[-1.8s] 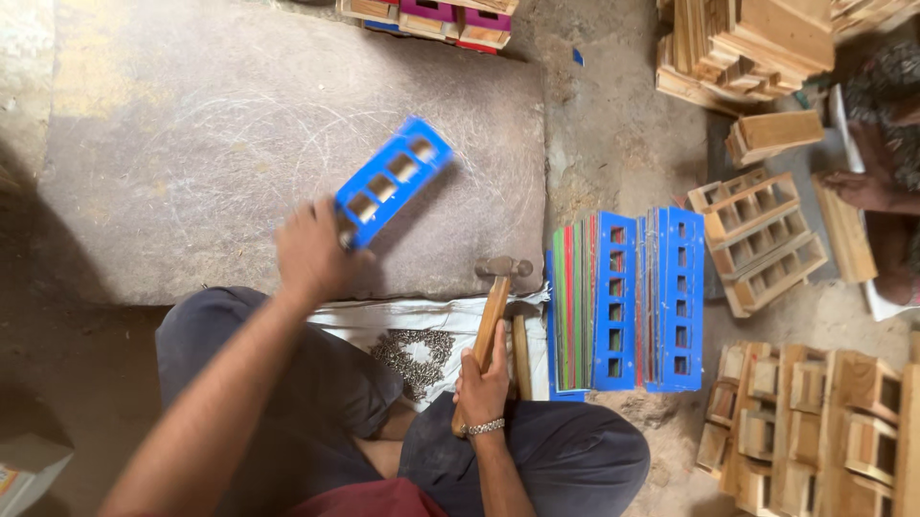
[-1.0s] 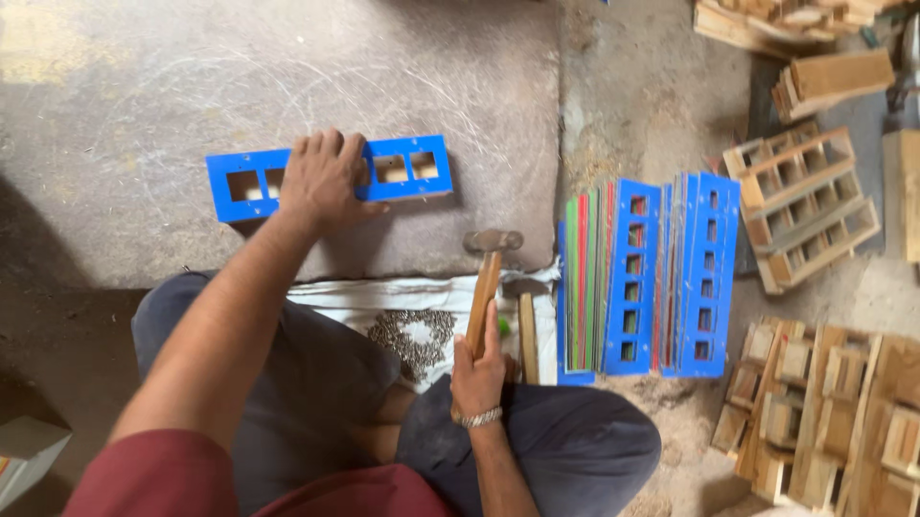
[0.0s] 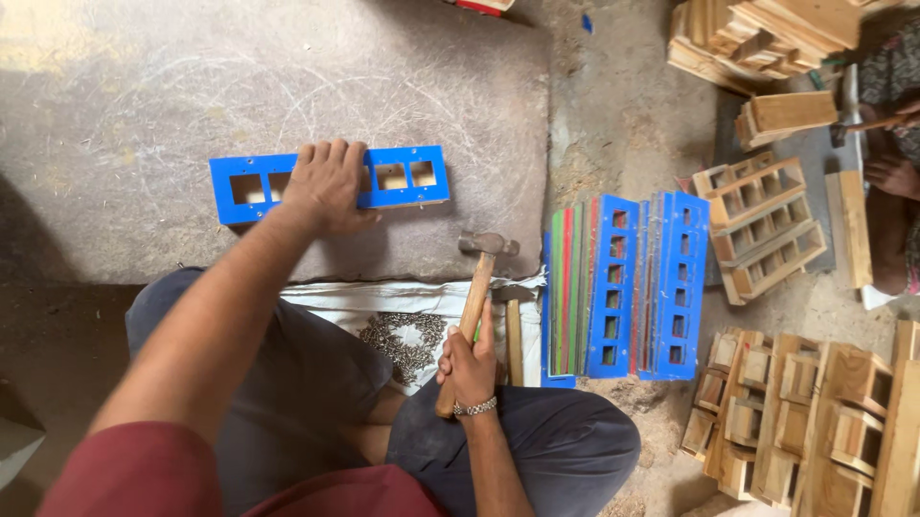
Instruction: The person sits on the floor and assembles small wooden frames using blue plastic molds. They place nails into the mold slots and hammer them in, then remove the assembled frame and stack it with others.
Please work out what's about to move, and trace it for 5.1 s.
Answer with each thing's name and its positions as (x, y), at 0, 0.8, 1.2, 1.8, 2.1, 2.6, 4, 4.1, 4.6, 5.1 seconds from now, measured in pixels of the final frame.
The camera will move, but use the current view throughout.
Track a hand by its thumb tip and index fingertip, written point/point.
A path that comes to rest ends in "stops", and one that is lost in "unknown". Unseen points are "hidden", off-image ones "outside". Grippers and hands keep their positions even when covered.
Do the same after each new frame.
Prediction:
wooden-handled ball-peen hammer: (473, 306) (457, 292) (437, 283) (489, 311) (485, 302) (471, 334) (476, 306) (474, 310) (471, 306) (457, 258)
wooden box with blue slotted top: (331, 182) (349, 202) (351, 208) (321, 210) stops
left hand: (378, 218)/(354, 147) (378, 235)/(357, 203) (377, 233)/(357, 200) (415, 335)/(412, 303) (403, 389)/(414, 372) (419, 394)/(418, 383) (408, 192)/(407, 188) (407, 193)/(408, 188) (411, 193)/(411, 190) (405, 190)/(388, 158)
right hand: (452, 332)/(485, 300) (437, 336)/(470, 296) (422, 323)/(454, 273) (472, 335)/(501, 306) (460, 327)/(499, 291) (455, 361)/(485, 315) (458, 330)/(484, 295) (458, 329)/(483, 297) (450, 336)/(484, 300) (441, 299)/(468, 255)

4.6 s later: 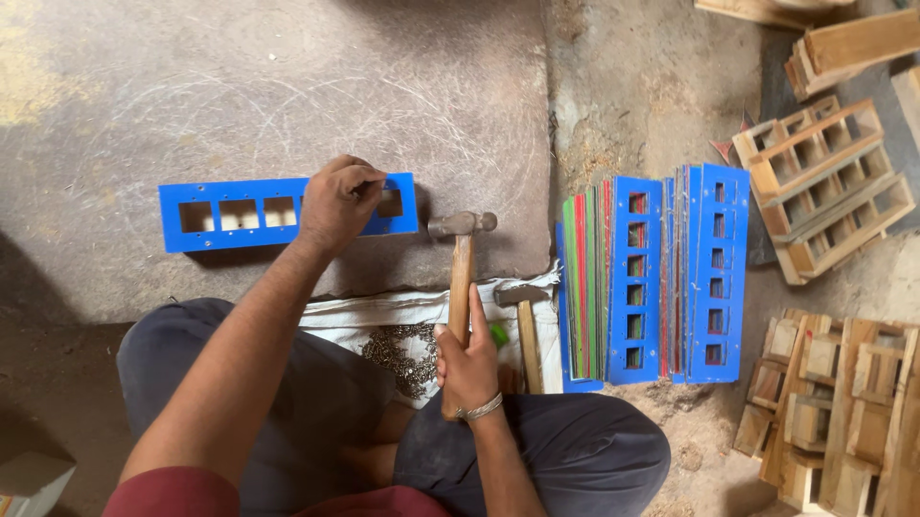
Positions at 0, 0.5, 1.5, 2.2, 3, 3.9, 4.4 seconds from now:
wooden-handled ball-peen hammer: (460, 297) (430, 250) (417, 241) (483, 213) (429, 238) (480, 332) (467, 331)
left hand: (382, 182)/(381, 179) (373, 181)/(349, 148) (371, 181)/(342, 142) (354, 179)/(339, 141) (353, 178)/(338, 151) (420, 377)/(421, 369) (320, 255)/(337, 244)
right hand: (438, 331)/(475, 289) (417, 295)/(442, 245) (412, 282)/(424, 230) (448, 274)/(489, 239) (416, 281)/(442, 233) (466, 344)/(469, 332) (461, 338)/(456, 314)

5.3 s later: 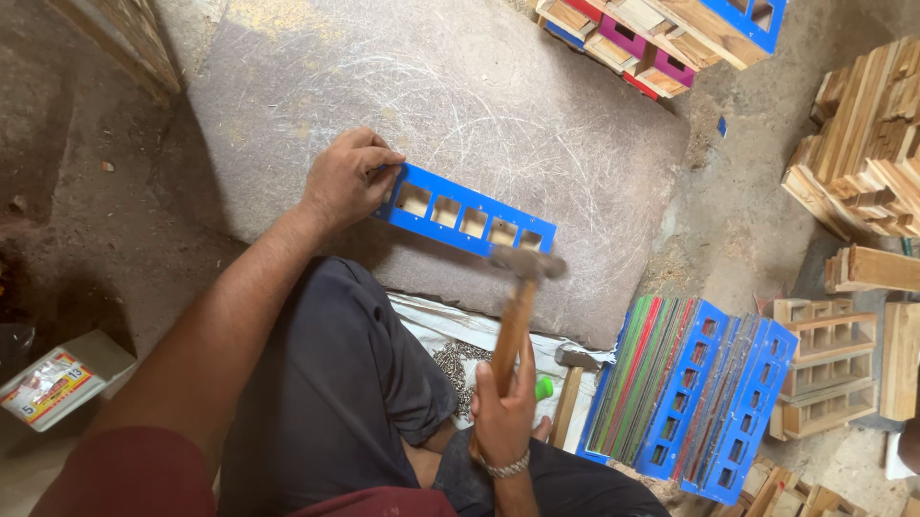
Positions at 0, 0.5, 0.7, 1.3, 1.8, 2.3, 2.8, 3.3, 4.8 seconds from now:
wooden-handled ball-peen hammer: (512, 333) (452, 243) (438, 232) (442, 234) (436, 232) (442, 234) (505, 214) (459, 219) (556, 355)
wooden box with blue slotted top: (459, 214) (459, 214) (459, 214) (459, 214) (459, 214) (459, 214) (461, 219) (456, 212) (496, 215)
left hand: (396, 167)/(396, 163) (389, 165)/(377, 117) (390, 165)/(370, 112) (389, 164)/(366, 111) (389, 164)/(365, 107) (387, 166)/(359, 104) (370, 162)/(349, 96) (359, 159)/(348, 98) (482, 266)/(476, 197)
right hand: (483, 367)/(515, 336) (438, 288)/(466, 238) (429, 274)/(451, 223) (433, 275)/(452, 225) (430, 278)/(447, 226) (430, 279)/(451, 229) (472, 283)/(511, 249) (441, 265)/(468, 220) (543, 362)/(570, 343)

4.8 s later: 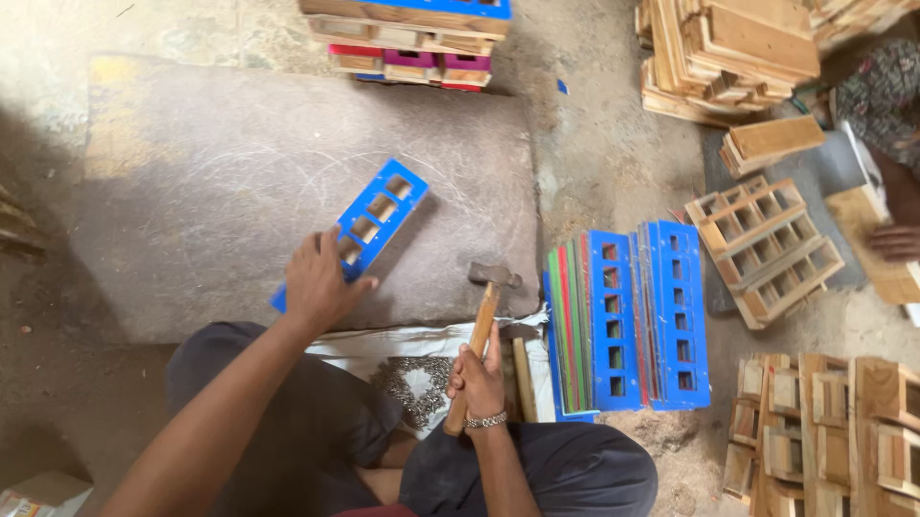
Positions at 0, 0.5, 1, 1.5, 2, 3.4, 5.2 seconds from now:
wooden-handled ball-peen hammer: (479, 337) (478, 339) (480, 337) (476, 257) (466, 256) (477, 362) (478, 346)
wooden box with blue slotted top: (356, 236) (385, 241) (398, 240) (372, 226) (365, 236) (377, 274) hidden
left hand: (367, 284)/(332, 228) (368, 304)/(337, 258) (357, 293)/(369, 246) (353, 270)/(331, 251) (348, 273)/(327, 255) (361, 312)/(363, 257) (435, 238)/(424, 217)
right hand: (463, 349)/(493, 322) (463, 350)/(491, 323) (467, 349)/(495, 323) (458, 296)/(491, 258) (456, 279)/(482, 238) (459, 380)/(493, 350) (477, 388)/(502, 381)

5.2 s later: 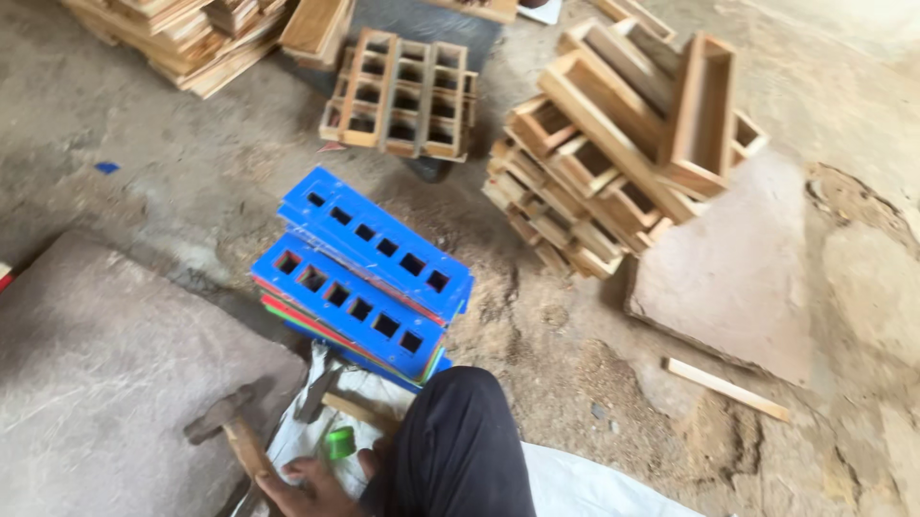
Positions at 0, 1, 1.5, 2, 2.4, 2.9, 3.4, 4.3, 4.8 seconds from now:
wooden-handled ball-peen hammer: (250, 454) (250, 454) (250, 454) (262, 448) (223, 467) (179, 441) (286, 478) outside (246, 438)
open rectangular wooden frame: (700, 112) (557, 180) outside outside outside outside outside outside outside
left hand: (105, 435)/(61, 441) outside/(192, 514) outside outside outside outside outside outside outside
right hand: (298, 472)/(320, 430) (564, 243)/(570, 237) outside (263, 496)/(290, 449) (232, 506)/(237, 465) (217, 493)/(232, 442) (295, 499)/(287, 490) outside (252, 480)/(263, 413)

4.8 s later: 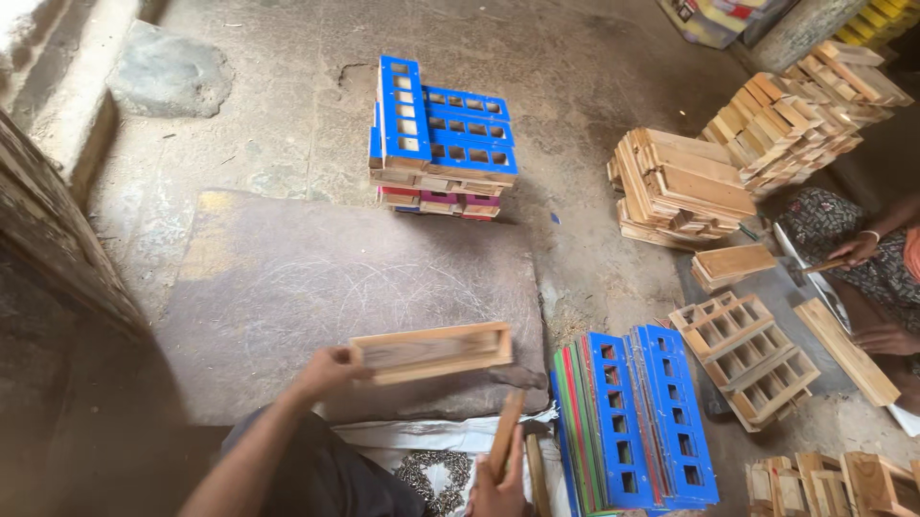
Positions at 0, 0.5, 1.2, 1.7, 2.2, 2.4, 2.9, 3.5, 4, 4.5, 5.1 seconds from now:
wooden-handled ball-peen hammer: (505, 431) (507, 426) (506, 430) (508, 427) (506, 434) (506, 433) (505, 438) (496, 449) stops
open rectangular wooden frame: (430, 353) (415, 357) (415, 357) (415, 357) (415, 357) (415, 357) (415, 357) (415, 357) (415, 357) (415, 357) (371, 364)
blue panel with square holes: (618, 419) (618, 419) (618, 419) (618, 419) (618, 419) (618, 419) (618, 419) (618, 419) (608, 426) (611, 427) (398, 374)
left hand: (366, 365)/(361, 360) (341, 367)/(338, 366) (366, 385)/(372, 367) (361, 375)/(371, 359) (343, 387)/(367, 363) (343, 387)/(367, 364) (345, 384)/(360, 363) (347, 394)/(354, 373) (350, 399)/(356, 368) (340, 389)/(362, 371) (290, 353)/(282, 342)
right hand: (480, 455)/(516, 431) (481, 439)/(518, 419) (470, 441)/(515, 431) (472, 447)/(513, 436) (471, 454)/(514, 446) (471, 454)/(514, 446) (491, 452)/(519, 449) (559, 507)/(545, 486) (598, 458)/(616, 457) (604, 460)/(617, 463) (440, 410)/(445, 394)

